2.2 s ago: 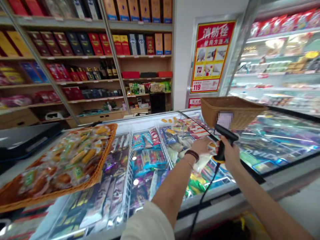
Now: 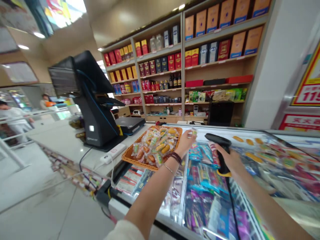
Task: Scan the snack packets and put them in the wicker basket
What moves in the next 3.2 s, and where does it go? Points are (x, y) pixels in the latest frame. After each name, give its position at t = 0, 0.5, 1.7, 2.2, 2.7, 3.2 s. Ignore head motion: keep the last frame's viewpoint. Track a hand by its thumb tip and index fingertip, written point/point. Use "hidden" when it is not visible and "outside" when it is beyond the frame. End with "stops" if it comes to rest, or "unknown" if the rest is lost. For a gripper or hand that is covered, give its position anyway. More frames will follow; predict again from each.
black handheld barcode scanner: (221, 150) (215, 145) (292, 173) (233, 160) stops
small clear-wrapped snack packet: hidden hidden (234, 153) (210, 149) stops
right hand: (211, 143)/(217, 152) (203, 138)/(211, 146) (276, 161)/(284, 178) (225, 157)/(232, 169) (222, 160)/(230, 171) (223, 159)/(231, 171)

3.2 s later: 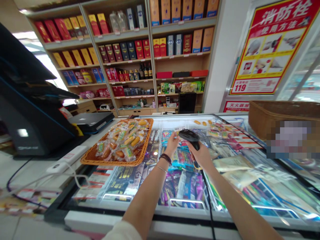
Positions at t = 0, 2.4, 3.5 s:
black handheld barcode scanner: (191, 141) (208, 143) (190, 143)
right hand: (184, 141)/(191, 149) (200, 138)/(205, 147) (183, 140)/(188, 151)

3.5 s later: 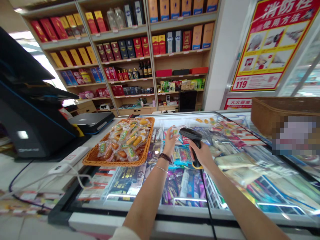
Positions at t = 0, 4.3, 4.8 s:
black handheld barcode scanner: (193, 141) (187, 132) (189, 126)
small clear-wrapped snack packet: hidden (157, 121) (135, 116)
left hand: (178, 132)/(173, 125) (161, 121)/(156, 116) (135, 115)/(139, 113)
right hand: (186, 139)/(191, 149) (179, 127)/(186, 135) (179, 124)/(185, 128)

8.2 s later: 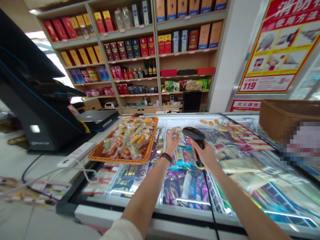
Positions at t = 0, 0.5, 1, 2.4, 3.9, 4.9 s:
black handheld barcode scanner: (196, 141) (177, 130) (225, 128) (219, 145) (204, 136) (251, 126)
small clear-wrapped snack packet: (177, 134) (140, 115) hidden (165, 136) hidden hidden
left hand: (182, 135)/(177, 128) (144, 117)/(141, 113) (157, 118)/(158, 107) (197, 128)/(192, 127) unknown
right hand: (189, 139)/(195, 148) (168, 126)/(176, 133) (216, 119)/(219, 127) (212, 144)/(219, 154) (197, 137)/(204, 148) (242, 117)/(245, 126)

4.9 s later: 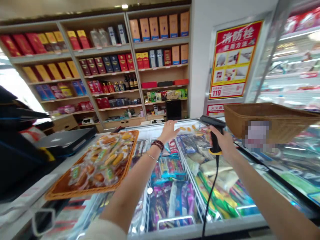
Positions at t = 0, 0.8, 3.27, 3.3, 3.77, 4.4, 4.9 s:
black handheld barcode scanner: (214, 131) (229, 142) (164, 141) (162, 141) (134, 143) (217, 135) (227, 141)
small clear-wrapped snack packet: hidden (192, 140) (132, 127) (128, 128) (88, 155) hidden hidden
left hand: (179, 128)/(178, 123) (196, 143)/(196, 141) (131, 130)/(126, 130) (131, 130)/(126, 130) (94, 148)/(90, 150) (198, 136)/(198, 133) (212, 138)/(206, 139)
right hand: (205, 124)/(210, 131) (221, 135)/(226, 147) (155, 139)/(163, 145) (153, 138)/(161, 144) (123, 141)/(135, 147) (210, 128)/(214, 136) (220, 132)/(226, 142)

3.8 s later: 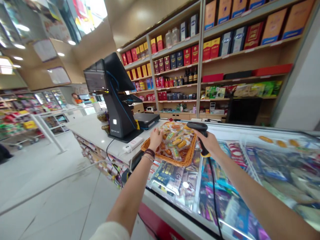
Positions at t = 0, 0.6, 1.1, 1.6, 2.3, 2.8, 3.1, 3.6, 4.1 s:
black handheld barcode scanner: (201, 134) outside outside (288, 167) (272, 164) (265, 162) (239, 141) (203, 136) (308, 154)
small clear-wrapped snack packet: hidden hidden outside (237, 147) (237, 146) (231, 144) (202, 122) (164, 134) hidden
left hand: (164, 128)/(161, 129) (308, 158)/(309, 154) outside (252, 150)/(235, 143) (250, 155)/(236, 143) (242, 148)/(230, 138) (207, 126)/(200, 119) (166, 133)/(163, 127) (240, 136)/(242, 130)
right hand: (191, 129)/(200, 138) outside outside (271, 156)/(280, 171) (259, 159)/(269, 176) (251, 153)/(261, 166) (226, 134)/(234, 142) (194, 131)/(202, 139) (285, 140)/(299, 153)

